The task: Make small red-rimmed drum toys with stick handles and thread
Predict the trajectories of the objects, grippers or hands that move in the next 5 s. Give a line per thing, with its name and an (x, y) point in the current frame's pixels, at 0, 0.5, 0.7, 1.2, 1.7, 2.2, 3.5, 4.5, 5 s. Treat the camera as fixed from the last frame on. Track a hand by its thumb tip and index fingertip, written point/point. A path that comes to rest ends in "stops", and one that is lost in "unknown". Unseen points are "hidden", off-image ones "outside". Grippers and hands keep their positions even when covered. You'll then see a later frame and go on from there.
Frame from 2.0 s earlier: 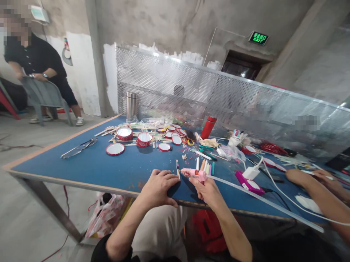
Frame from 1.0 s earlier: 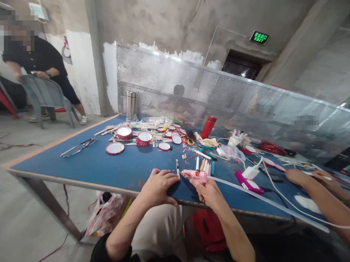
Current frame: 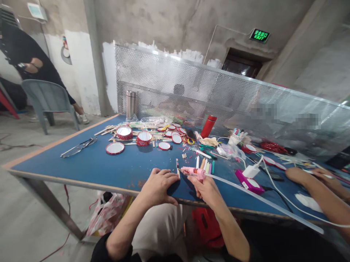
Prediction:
right hand: (189, 176)/(191, 186) (190, 178)/(190, 184) (189, 179)/(189, 183) (189, 181)/(189, 182) (190, 181)/(188, 180) (190, 182)/(188, 180) (188, 179)/(186, 174) (190, 183)/(186, 179) (190, 183)/(186, 181)

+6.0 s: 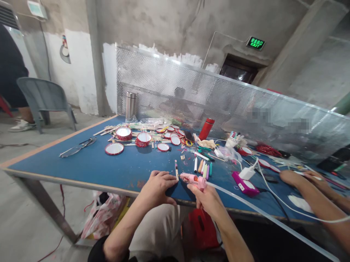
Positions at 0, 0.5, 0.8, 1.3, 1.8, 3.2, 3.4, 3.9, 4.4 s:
right hand: (189, 184)/(185, 183) (189, 186)/(186, 186) (189, 188)/(187, 191) (189, 190)/(186, 185) (190, 190)/(186, 184) (188, 185)/(187, 191) (189, 186)/(189, 197) (191, 189)/(189, 196) (188, 185)/(195, 204)

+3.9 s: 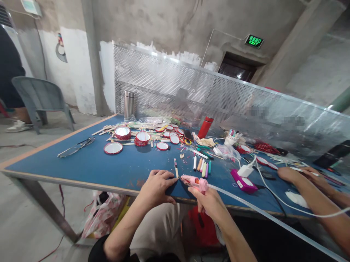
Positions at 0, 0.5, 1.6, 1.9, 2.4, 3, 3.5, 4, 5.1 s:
pink hot glue gun: (198, 183) (195, 179) (198, 182) (198, 179) (195, 177) (195, 176) (200, 180) (194, 174) (193, 173)
right hand: (190, 187)/(188, 194) (187, 183)/(194, 202) (189, 187)/(197, 208) (189, 183)/(197, 204) (187, 180)/(188, 192) (187, 181)/(186, 190) (191, 182)/(197, 202) (186, 178)/(184, 181) (185, 176)/(191, 193)

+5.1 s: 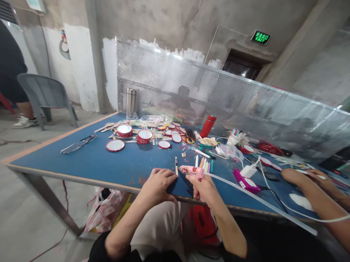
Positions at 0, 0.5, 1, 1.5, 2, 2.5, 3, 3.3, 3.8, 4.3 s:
pink hot glue gun: (195, 172) (195, 172) (194, 172) (196, 174) (198, 180) (196, 175) (196, 177) (197, 180) stops

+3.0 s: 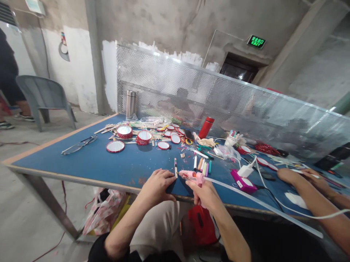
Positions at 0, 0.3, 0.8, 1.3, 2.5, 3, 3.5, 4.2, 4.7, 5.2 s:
pink hot glue gun: (195, 177) (195, 180) (197, 182) (197, 183) (194, 171) (193, 170) (198, 170) (224, 164) (223, 168) (218, 160)
left hand: (175, 203)/(178, 179) (174, 203)/(178, 179) (174, 204)/(178, 179) (174, 203)/(178, 180) (174, 204)/(178, 179) (175, 204)/(178, 179) (174, 203)/(178, 179) (176, 186)/(174, 178) (171, 189)/(173, 177) (173, 173)/(173, 178)
right hand: (187, 180)/(194, 200) (187, 183)/(195, 203) (188, 185)/(196, 207) (188, 186)/(188, 198) (185, 175)/(184, 183) (185, 174)/(187, 187) (188, 172)/(188, 180) (224, 172)/(224, 157) (220, 173)/(219, 163) (222, 170)/(218, 160)

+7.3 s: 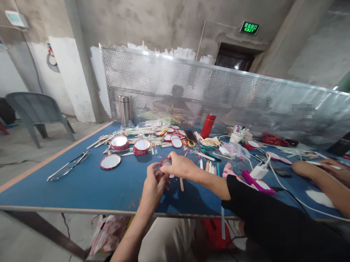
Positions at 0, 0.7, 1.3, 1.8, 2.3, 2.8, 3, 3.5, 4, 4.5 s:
red-rimmed white drum disc: (167, 168) (178, 176) (184, 182) (184, 190) (183, 188) (182, 186) (184, 190) (185, 192) (183, 189) (183, 187)
left hand: (168, 173)/(161, 165) (173, 179)/(166, 170) (182, 196)/(178, 175) (184, 205)/(182, 179) (183, 202)/(183, 180) (181, 198)/(181, 180) (185, 203)/(183, 184) (186, 207)/(184, 186) (184, 203)/(182, 183) (181, 199)/(181, 180)
right hand: (161, 170)/(169, 160) (177, 191)/(182, 164) (186, 194)/(185, 173) (188, 205)/(186, 179) (189, 205)/(185, 182) (187, 202)/(183, 179) (189, 206)/(184, 184) (191, 210)/(185, 188) (189, 206)/(184, 182) (188, 203)/(185, 180)

